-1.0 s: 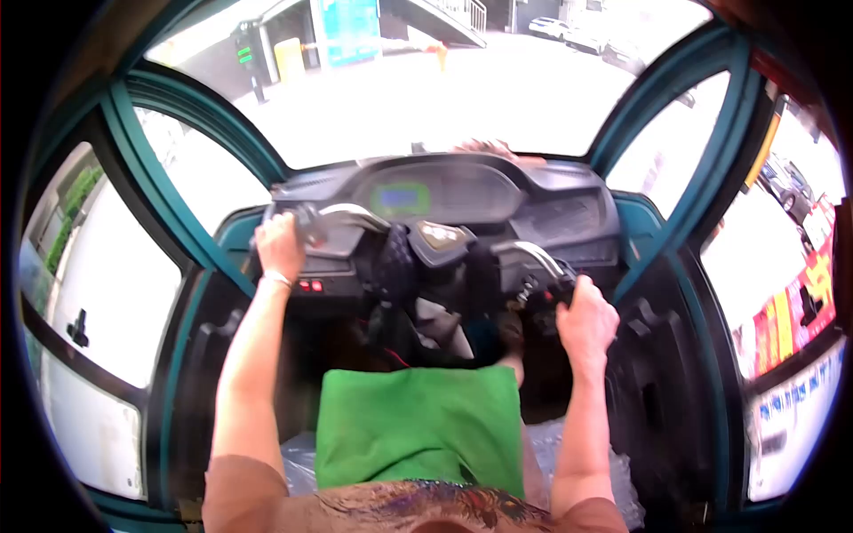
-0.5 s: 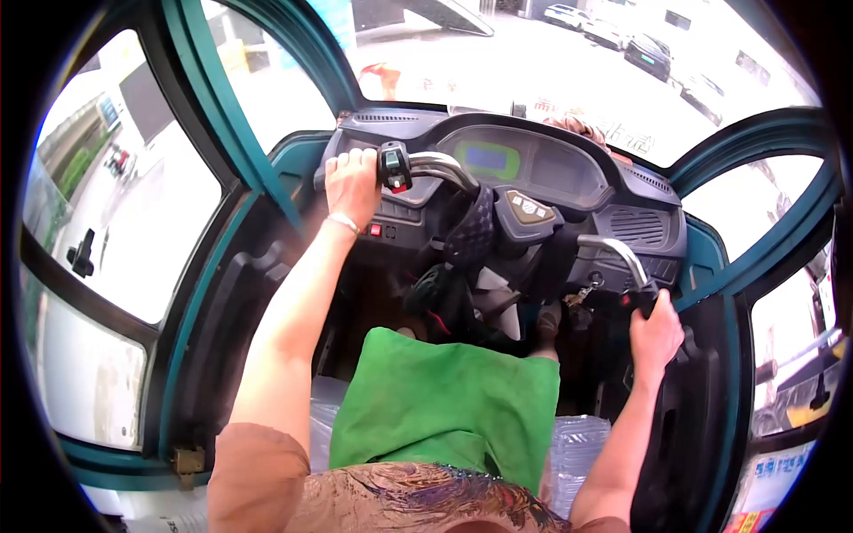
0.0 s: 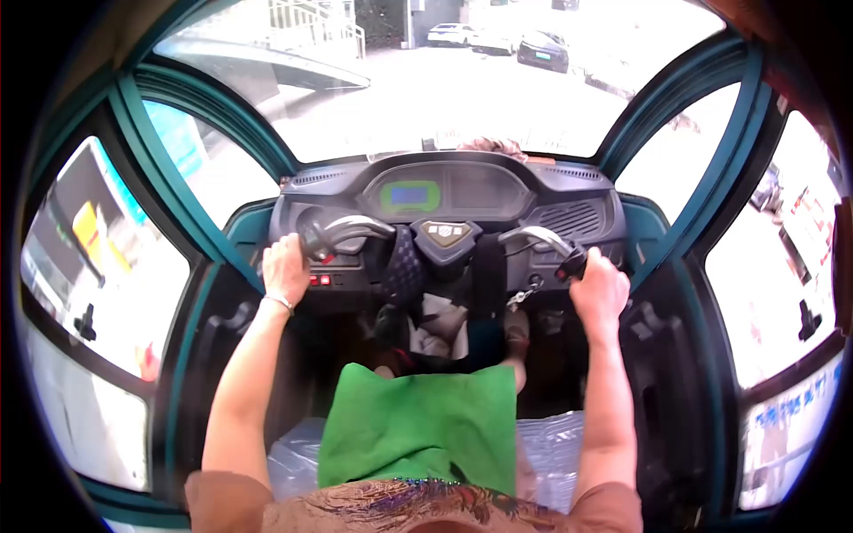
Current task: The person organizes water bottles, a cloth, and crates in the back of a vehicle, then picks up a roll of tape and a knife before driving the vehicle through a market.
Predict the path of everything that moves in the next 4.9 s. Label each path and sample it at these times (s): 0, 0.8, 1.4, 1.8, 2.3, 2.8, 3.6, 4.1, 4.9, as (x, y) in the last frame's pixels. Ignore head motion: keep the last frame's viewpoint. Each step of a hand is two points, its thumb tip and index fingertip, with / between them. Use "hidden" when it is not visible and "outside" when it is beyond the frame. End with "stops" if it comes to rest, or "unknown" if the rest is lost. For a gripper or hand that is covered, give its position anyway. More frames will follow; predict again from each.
chrome handlebar with black grips: (445, 240) (436, 245) (428, 245) (428, 239) (426, 240) (439, 239) stops
left hand: (304, 254)/(298, 240) (303, 270)/(297, 252) (302, 260)/(296, 247) (307, 275)/(299, 261) (308, 282)/(298, 265) (310, 284)/(298, 265) (314, 287)/(297, 268) stops
right hand: (580, 275)/(592, 268) (582, 267)/(592, 258) (576, 270)/(587, 262) (579, 253)/(587, 245) (582, 249)/(588, 239) (584, 252)/(592, 244) (583, 250)/(592, 244) (583, 245)/(591, 239) (583, 246)/(590, 236)

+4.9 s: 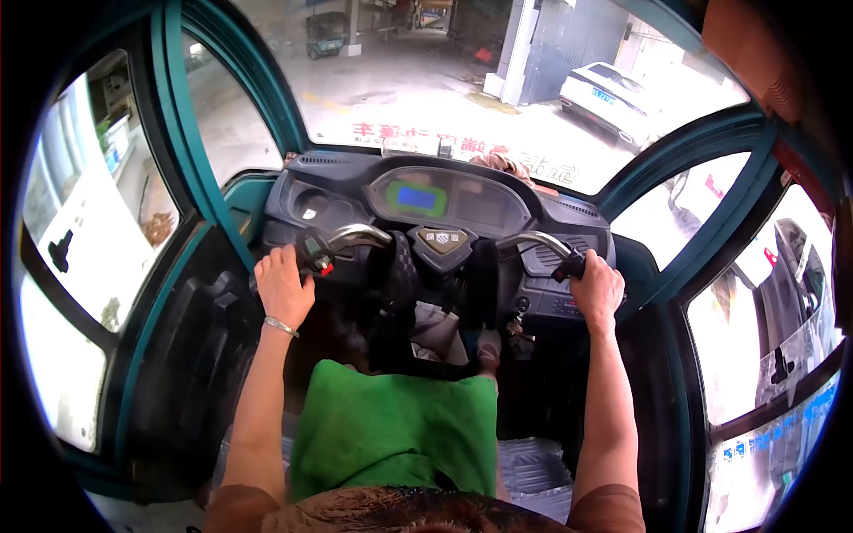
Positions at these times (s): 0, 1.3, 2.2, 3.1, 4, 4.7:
chrome handlebar with black grips: (441, 245) (448, 248) (464, 254) (453, 263) (448, 263) (437, 259)
left hand: (306, 274)/(293, 249) (303, 264)/(294, 242) (297, 243)/(296, 213) (296, 223)/(298, 192) (304, 216)/(305, 187) (303, 213)/(304, 188)
right hand: (580, 276)/(588, 268) (582, 286)/(589, 280) (583, 310)/(587, 305) (553, 343)/(569, 337) (542, 351)/(558, 343) (528, 348)/(543, 346)

